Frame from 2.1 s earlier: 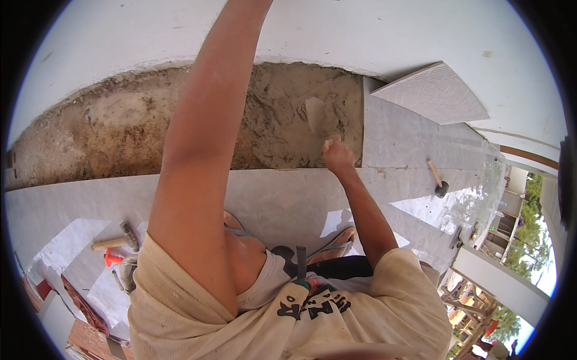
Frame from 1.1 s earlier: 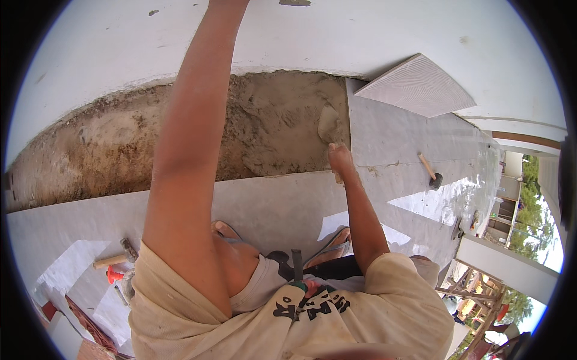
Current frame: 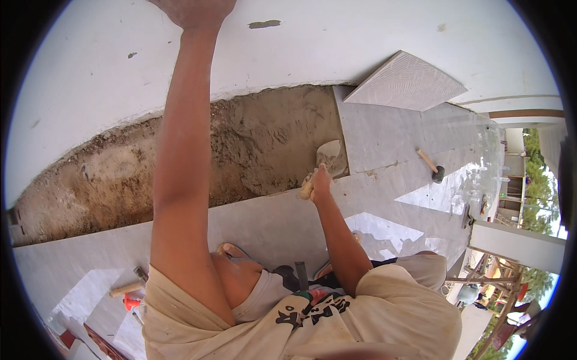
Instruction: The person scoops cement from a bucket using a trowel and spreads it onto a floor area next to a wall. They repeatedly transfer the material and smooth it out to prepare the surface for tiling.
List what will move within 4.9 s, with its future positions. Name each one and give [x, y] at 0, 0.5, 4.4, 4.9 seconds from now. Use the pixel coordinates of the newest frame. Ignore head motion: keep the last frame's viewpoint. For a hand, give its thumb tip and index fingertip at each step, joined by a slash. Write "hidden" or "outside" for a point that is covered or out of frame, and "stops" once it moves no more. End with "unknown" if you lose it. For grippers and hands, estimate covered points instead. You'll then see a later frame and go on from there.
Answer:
trowel with wooden handle: [325, 158] [316, 107] [267, 119] [286, 144]
right hand: [322, 164]/[316, 169] [310, 108]/[303, 112] [268, 111]/[282, 117] [297, 136]/[310, 139]

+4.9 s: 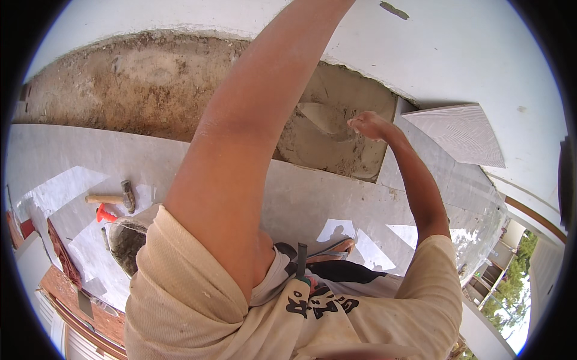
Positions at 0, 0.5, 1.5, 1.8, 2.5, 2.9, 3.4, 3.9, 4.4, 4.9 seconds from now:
trowel with wooden handle: [334, 123] [323, 128] [341, 134] [330, 168] [402, 158] [394, 170] [370, 162] [318, 122] [317, 121] [401, 176]
right hand: [348, 121]/[357, 130] [336, 134]/[343, 137] [350, 149]/[349, 162] [351, 185]/[358, 188] [400, 175]/[399, 183] [395, 187]/[399, 188] [380, 180]/[385, 174] [332, 130]/[339, 131] [334, 136]/[336, 139] [408, 202]/[412, 195]

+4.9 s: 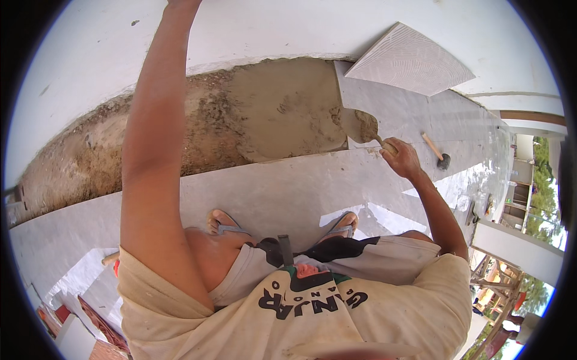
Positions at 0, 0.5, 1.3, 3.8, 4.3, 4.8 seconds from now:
trowel with wooden handle: [365, 130] [374, 142] [351, 167] [336, 136] [331, 136] [318, 120]
right hand: [384, 152]/[386, 144] [383, 163]/[388, 159] [360, 182]/[360, 188] [331, 128]/[329, 127] [317, 120]/[316, 120] [307, 113]/[306, 116]

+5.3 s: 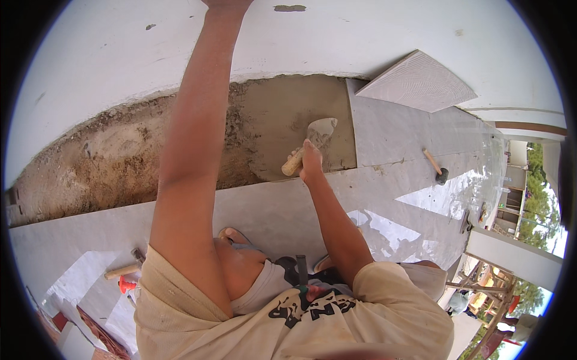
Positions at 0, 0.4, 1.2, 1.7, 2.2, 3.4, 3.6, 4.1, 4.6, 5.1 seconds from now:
trowel with wooden handle: [317, 138] [306, 151] [340, 163] [361, 143] [359, 130] [382, 135] [381, 136] [379, 142] stops
right hand: [306, 141]/[303, 143] [324, 172]/[329, 167] [358, 174]/[362, 163] [372, 160]/[376, 154] [373, 146]/[378, 141] [378, 146]/[381, 149] [377, 146]/[380, 151] [373, 153]/[377, 157] [377, 149]/[382, 148] [400, 147]/[402, 146]

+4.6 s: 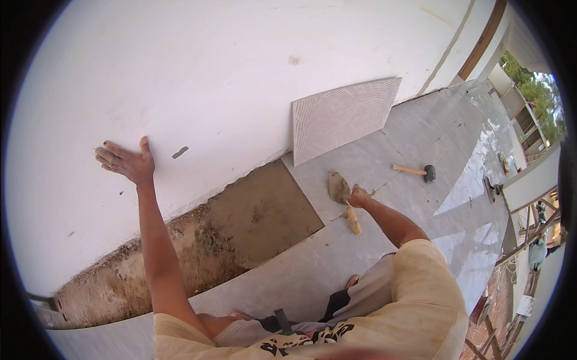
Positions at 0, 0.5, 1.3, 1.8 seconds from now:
right hand: [347, 197]/[354, 192] [364, 182]/[368, 179] [358, 184]/[361, 181] [355, 186]/[357, 183]

